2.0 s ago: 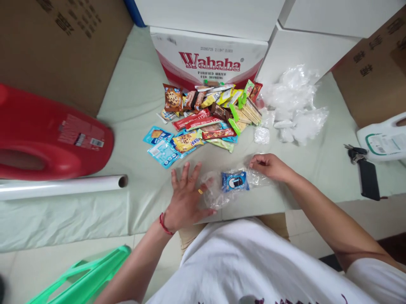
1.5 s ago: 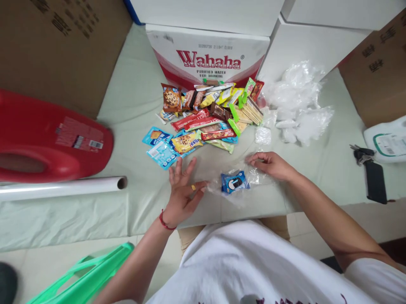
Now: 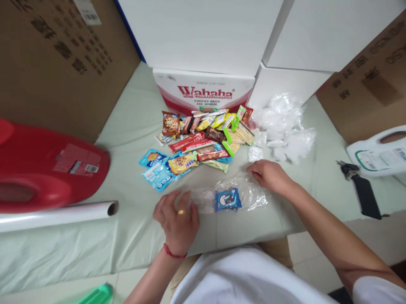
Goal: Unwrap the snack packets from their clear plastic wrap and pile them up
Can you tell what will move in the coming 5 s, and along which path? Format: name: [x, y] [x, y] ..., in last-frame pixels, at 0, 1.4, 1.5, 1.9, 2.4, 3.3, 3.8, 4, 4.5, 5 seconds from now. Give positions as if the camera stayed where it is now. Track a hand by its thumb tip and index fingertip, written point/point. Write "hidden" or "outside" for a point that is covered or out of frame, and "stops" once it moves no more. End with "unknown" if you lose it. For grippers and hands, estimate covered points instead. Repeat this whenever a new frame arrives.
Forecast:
clear plastic wrap: [230, 194] [224, 192] [224, 193] [221, 192] [223, 192] [209, 194] [222, 190] [224, 190] [228, 191] [234, 194]
left hand: [191, 204]/[191, 191] [220, 214]/[231, 203] [220, 214]/[231, 203] [220, 212]/[230, 203] [210, 208]/[220, 200] [171, 205]/[166, 200] [228, 200]/[220, 182] [227, 201]/[225, 187] [221, 192]/[223, 192] [232, 188]/[233, 190]
right hand: [253, 174]/[245, 174] [227, 177]/[212, 175] [224, 176]/[213, 176] [212, 179]/[212, 180] [211, 173]/[215, 175] [211, 173]/[214, 175] [214, 173]/[217, 175] [215, 173]/[217, 175] [219, 176]/[219, 174] [219, 175]/[220, 176]

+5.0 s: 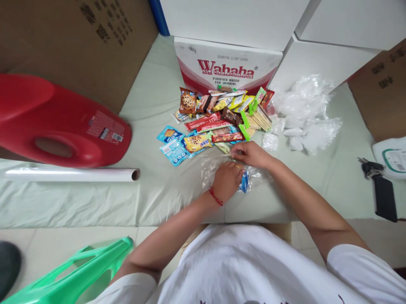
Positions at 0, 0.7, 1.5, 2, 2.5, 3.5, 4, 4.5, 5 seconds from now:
clear plastic wrap: [245, 176] [239, 174] [241, 176] [241, 175] [245, 179] [252, 181] [244, 175] [237, 169] [240, 180]
left hand: [244, 170]/[244, 173] [231, 186]/[235, 166] [231, 173]/[235, 172] [224, 174]/[232, 168] [235, 183]/[234, 174] [244, 186]/[243, 188] [235, 171]/[231, 160] [234, 167]/[236, 154] [232, 176]/[236, 175]
right hand: [232, 156]/[232, 158] [236, 157]/[235, 158] [235, 157]/[234, 159] [236, 156]/[235, 158] [235, 157]/[234, 159] [236, 157]/[234, 159] [238, 157]/[236, 159] [239, 168]/[238, 168] [249, 180]/[239, 177]

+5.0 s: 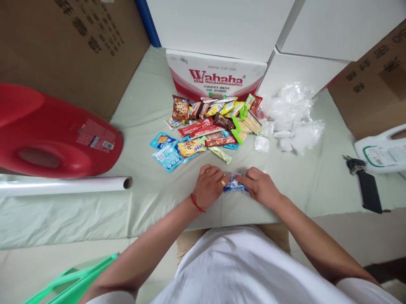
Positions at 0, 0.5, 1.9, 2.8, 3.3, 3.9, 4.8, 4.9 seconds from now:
blue cookie packet: [235, 182] [231, 189] [238, 183] [240, 175] [241, 177] [256, 173] [331, 131] [329, 111]
clear plastic wrap: [235, 182] [224, 192] [251, 187] [241, 174] [242, 177] [256, 173] [331, 131] [329, 111]
left hand: [226, 178]/[230, 178] [190, 183]/[197, 188] [234, 189]/[241, 180] [228, 186]/[236, 180] [236, 188]/[238, 171] [254, 175]/[250, 182] [255, 180]/[256, 187] [254, 180]/[256, 186]
right hand: [243, 181]/[234, 179] [238, 200]/[226, 193] [259, 185]/[261, 188] [230, 190]/[222, 181] [259, 195]/[256, 199] [254, 184]/[250, 187] [341, 129]/[341, 129] [345, 111]/[340, 114]

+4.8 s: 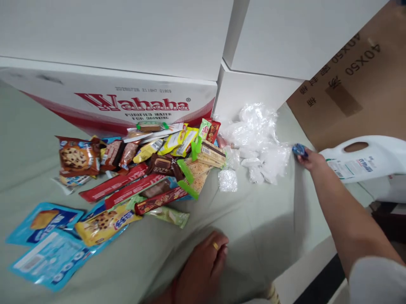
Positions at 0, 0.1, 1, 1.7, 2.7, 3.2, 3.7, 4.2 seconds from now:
blue cookie packet: [299, 151] [294, 129] [291, 117] stops
clear plastic wrap: [299, 151] [294, 129] [291, 117] stops
clear plastic wrap: [228, 181] [228, 181] [228, 177] [226, 196] [217, 229] [228, 229] [219, 221] [207, 216]
left hand: [226, 247]/[229, 256] [225, 246]/[229, 255] [211, 261]/[208, 250] [216, 247]/[212, 236] [201, 235]/[197, 230] [209, 232]/[200, 210] [209, 234]/[210, 233] unknown
right hand: [307, 146]/[307, 146] [307, 127]/[303, 130] [230, 186]/[229, 187] [233, 199]/[233, 198] [238, 225]/[240, 221] [252, 231]/[251, 227] [221, 242]/[223, 217] [233, 230]/[231, 223]

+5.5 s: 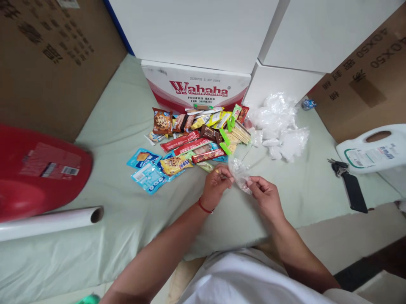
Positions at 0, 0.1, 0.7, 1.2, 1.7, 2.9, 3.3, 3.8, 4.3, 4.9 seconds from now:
clear plastic wrap: [239, 173] [242, 175] [246, 174] [247, 190] [242, 178] [232, 179] [238, 182] [243, 178] [241, 179] [237, 182]
left hand: [235, 178]/[229, 177] [237, 180]/[235, 177] [246, 187]/[241, 184] [242, 178]/[237, 181] [230, 168]/[226, 174] [213, 171]/[209, 173] [217, 178]/[210, 180] [257, 190]/[251, 194] [256, 192]/[248, 192] [247, 191]/[236, 188]
right hand: [247, 180]/[244, 182] [245, 182]/[242, 183] [244, 186]/[246, 191] [257, 186]/[255, 192] [249, 207]/[246, 195] [256, 182]/[255, 185] [263, 183]/[260, 185] [259, 192]/[253, 192] [254, 196]/[249, 195] [251, 209]/[245, 209]

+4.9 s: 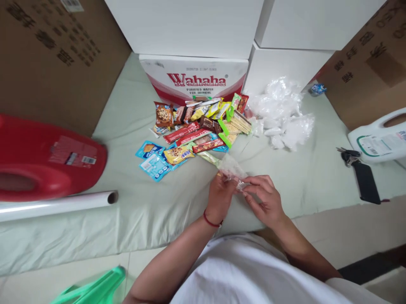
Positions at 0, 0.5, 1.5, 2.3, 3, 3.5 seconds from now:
clear plastic wrap: [233, 170] [232, 166] [242, 164] [241, 165] [238, 194] [232, 189]
left hand: [242, 177]/[233, 176] [227, 165]/[224, 166] [247, 184]/[247, 178] [241, 180]/[242, 181] [222, 169]/[221, 173] [228, 178]/[223, 170]
right hand: [246, 195]/[241, 194] [256, 170]/[254, 162] [253, 170]/[258, 177] [246, 179]/[247, 181] [259, 186]/[263, 191] [243, 189]/[241, 178]

